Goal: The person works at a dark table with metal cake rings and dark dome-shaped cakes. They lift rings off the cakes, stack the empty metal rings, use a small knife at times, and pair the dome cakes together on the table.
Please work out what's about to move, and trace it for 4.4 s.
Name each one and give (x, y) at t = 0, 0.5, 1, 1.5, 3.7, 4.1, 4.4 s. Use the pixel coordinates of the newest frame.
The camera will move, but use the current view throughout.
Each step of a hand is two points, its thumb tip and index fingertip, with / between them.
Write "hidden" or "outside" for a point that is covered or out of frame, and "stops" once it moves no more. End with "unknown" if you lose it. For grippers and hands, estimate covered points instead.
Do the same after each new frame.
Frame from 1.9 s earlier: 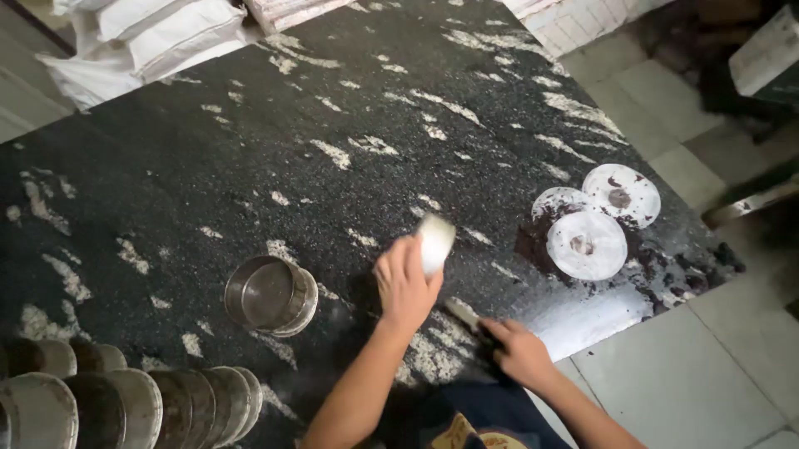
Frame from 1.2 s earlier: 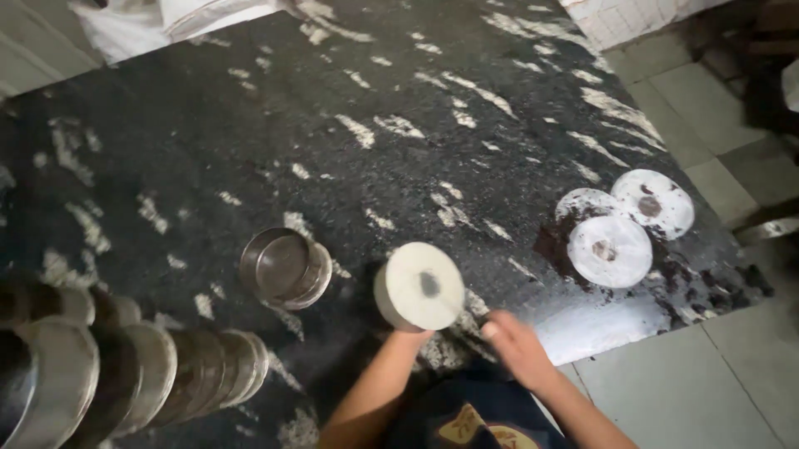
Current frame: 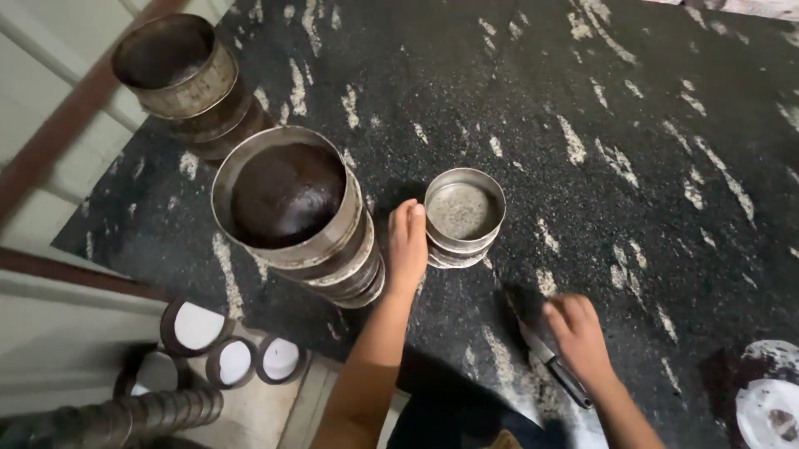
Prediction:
silver round cake tin: (464, 208) (460, 208) (462, 208) (455, 203) (422, 403) outside outside
short stack of empty cake tins: (458, 253) (457, 251) (457, 254) (446, 252) (432, 437) outside outside
left hand: (416, 210)/(413, 201) (420, 198)/(428, 184) (413, 203)/(428, 191) (409, 199)/(423, 190) outside/(396, 444) outside outside
right hand: (548, 310)/(552, 299) (515, 186)/(480, 185) (506, 191)/(478, 190) (495, 193)/(475, 191) (443, 384)/(435, 384) outside outside

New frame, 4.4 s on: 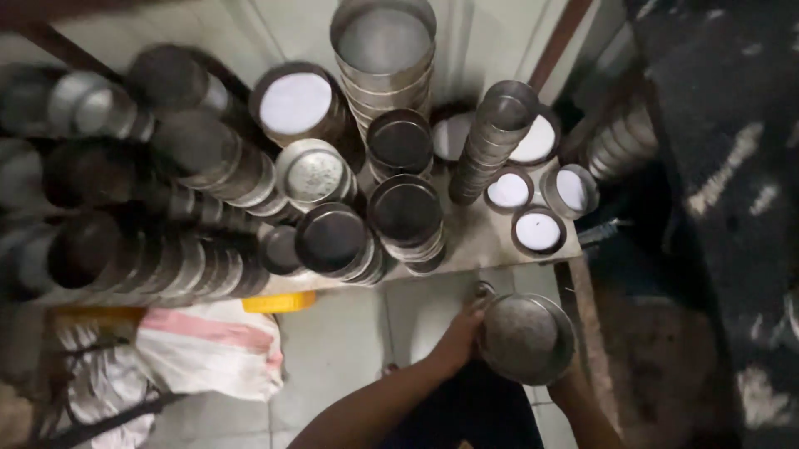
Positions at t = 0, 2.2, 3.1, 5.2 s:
small black-handled knife: (707, 367) (707, 367) (660, 429) (642, 376)
left hand: (481, 315)/(503, 307) (383, 215)/(393, 204) outside outside
right hand: (559, 333)/(545, 323) outside outside (719, 439)/(762, 445)

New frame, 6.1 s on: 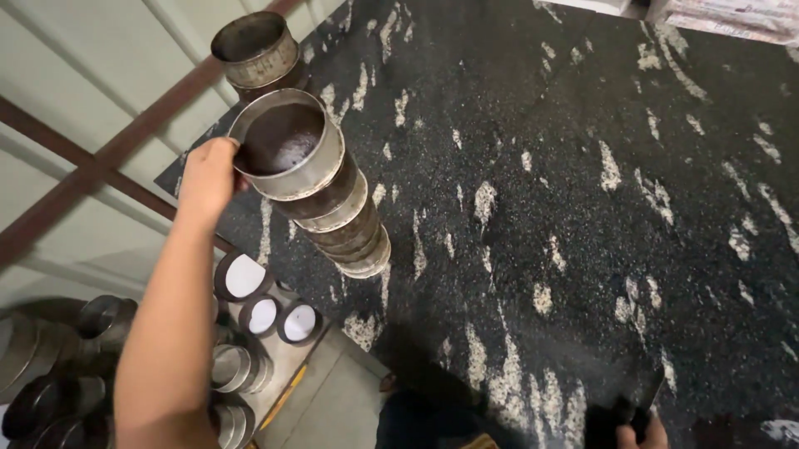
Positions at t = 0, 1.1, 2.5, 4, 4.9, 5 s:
small black-handled knife: (644, 405) (587, 394) (554, 377) hidden hidden hidden
silver round cake tin: (287, 145) (546, 323) (524, 353) (582, 384) (427, 312) (417, 308)
dark dome-shaped cake: (282, 140) (547, 336) hidden hidden (517, 283) (517, 286)
left hand: (228, 141)/(245, 159) (536, 325)/(533, 295) (494, 392)/(499, 347) outside/(579, 399) (385, 309)/(406, 308) (370, 310)/(380, 303)
right hand: (624, 412)/(631, 409) (586, 413)/(593, 383) (553, 373)/(552, 376) (652, 414)/(580, 343) (505, 310)/(529, 268) (501, 322)/(526, 278)

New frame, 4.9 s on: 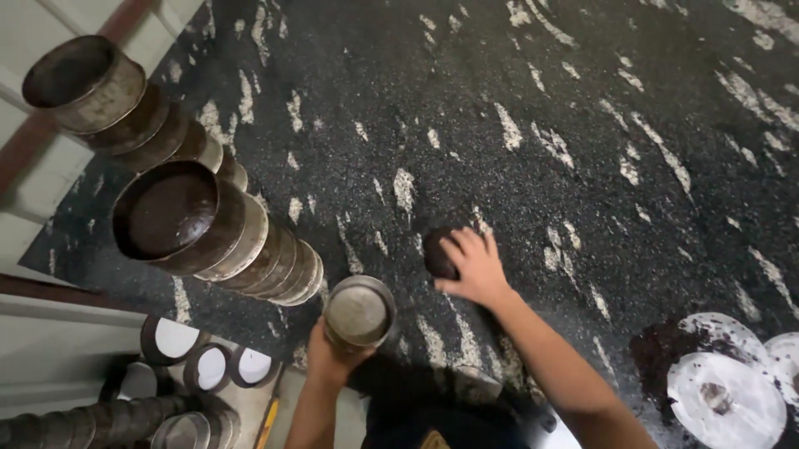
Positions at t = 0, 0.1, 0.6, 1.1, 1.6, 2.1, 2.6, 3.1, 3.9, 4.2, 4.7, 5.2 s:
small black-handled knife: hidden hidden (509, 386) (529, 399) (542, 376) (529, 360) (532, 358) (505, 342) (473, 349) (490, 334) (485, 339) (486, 346)
dark round cake tin: (177, 218) (177, 218) (173, 221) (173, 228) (177, 227) (158, 221) (396, 279) (460, 295) (444, 340) (470, 311) (449, 322) (429, 338)
dark dome-shaped cake: (167, 215) (167, 215) (167, 220) (167, 227) (167, 222) (153, 216) (408, 280) hidden hidden hidden hidden hidden
left hand: (323, 315)/(346, 305) (309, 320)/(319, 309) (106, 263)/(134, 262) (121, 264)/(126, 254) (117, 263)/(132, 257) (99, 261)/(99, 236) (363, 277)/(341, 232) (465, 315)/(456, 278) (449, 374)/(441, 333) (477, 344)/(472, 296) (461, 340)/(442, 299) (431, 374)/(413, 322)
right hand: (439, 281)/(451, 234) (439, 293)/(450, 244) (504, 407)/(502, 371) (509, 410)/(509, 382) (528, 383)/(536, 367) (529, 364)/(536, 348) (538, 371)/(543, 346) (522, 365)/(520, 335) (500, 343)/(497, 328) (511, 327)/(509, 305) (492, 347)/(493, 327) (480, 352)/(486, 354)

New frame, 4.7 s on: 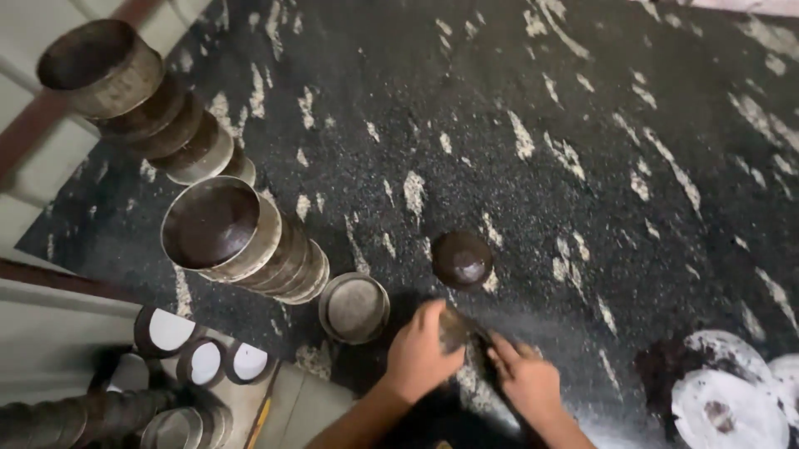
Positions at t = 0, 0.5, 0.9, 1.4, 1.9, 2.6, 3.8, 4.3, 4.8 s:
small black-handled knife: (489, 345) (488, 353) (546, 380) (546, 380) (546, 380) (546, 380) (482, 382) (555, 370) (548, 358)
dark round cake tin: (449, 329) (428, 345) (435, 337) (492, 352) (435, 332) (326, 301) (341, 302) stops
silver round cake tin: (221, 229) (221, 229) (221, 229) (221, 229) (221, 229) (221, 229) (230, 223) (249, 233) (439, 317)
dark dome-shaped cake: hidden hidden hidden hidden (496, 367) (528, 252) (534, 260) stops
dark dome-shaped cake: (211, 226) (211, 226) (211, 226) (211, 226) (211, 226) (211, 226) (217, 219) (240, 234) (449, 331)
left hand: (461, 348)/(443, 306) (429, 381)/(412, 328) (420, 345)/(420, 324) (494, 430)/(495, 368) (448, 401)/(434, 347) (292, 318)/(293, 301) (184, 257)/(197, 260) (190, 288)/(167, 255) (447, 322)/(431, 281)
right hand: (490, 356)/(491, 337) (477, 361)/(483, 363) (459, 342)/(465, 315) (568, 352)/(494, 315) (511, 327)/(474, 318) (500, 287)/(525, 255) (483, 419)/(481, 375) (553, 385)/(554, 375) (555, 377)/(566, 354)

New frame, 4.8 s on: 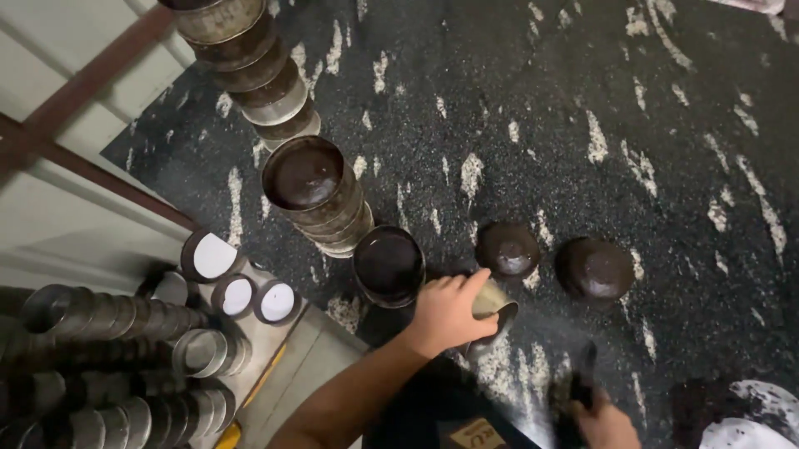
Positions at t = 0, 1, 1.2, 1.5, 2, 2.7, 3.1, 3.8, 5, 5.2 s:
small black-handled knife: (584, 380) (525, 334) (514, 350) (512, 336) (503, 347) (508, 360) (563, 361) stops
silver round cake tin: (489, 308) (479, 336) (461, 347) (478, 322) (466, 338) (461, 343) (479, 321) (496, 341) (379, 272) (376, 273)
dark dome-shaped cake: (496, 324) hidden hidden hidden hidden hidden hidden hidden (599, 278) (600, 280)
left hand: (491, 316)/(485, 271) (466, 371)/(475, 322) (445, 383)/(446, 341) (495, 336)/(482, 289) (460, 374)/(460, 333) (454, 381)/(447, 319) (454, 326)/(462, 302) (497, 411)/(502, 352) (340, 265)/(338, 268) (339, 269)/(335, 274)
right hand: (580, 400)/(597, 382) (517, 347)/(518, 339) (498, 362)/(491, 360) (509, 350)/(512, 332) (516, 344)/(518, 337) (521, 360)/(532, 352) (508, 328)/(502, 295) (544, 345)/(502, 325) (633, 279)/(636, 270) (632, 290)/(641, 287)

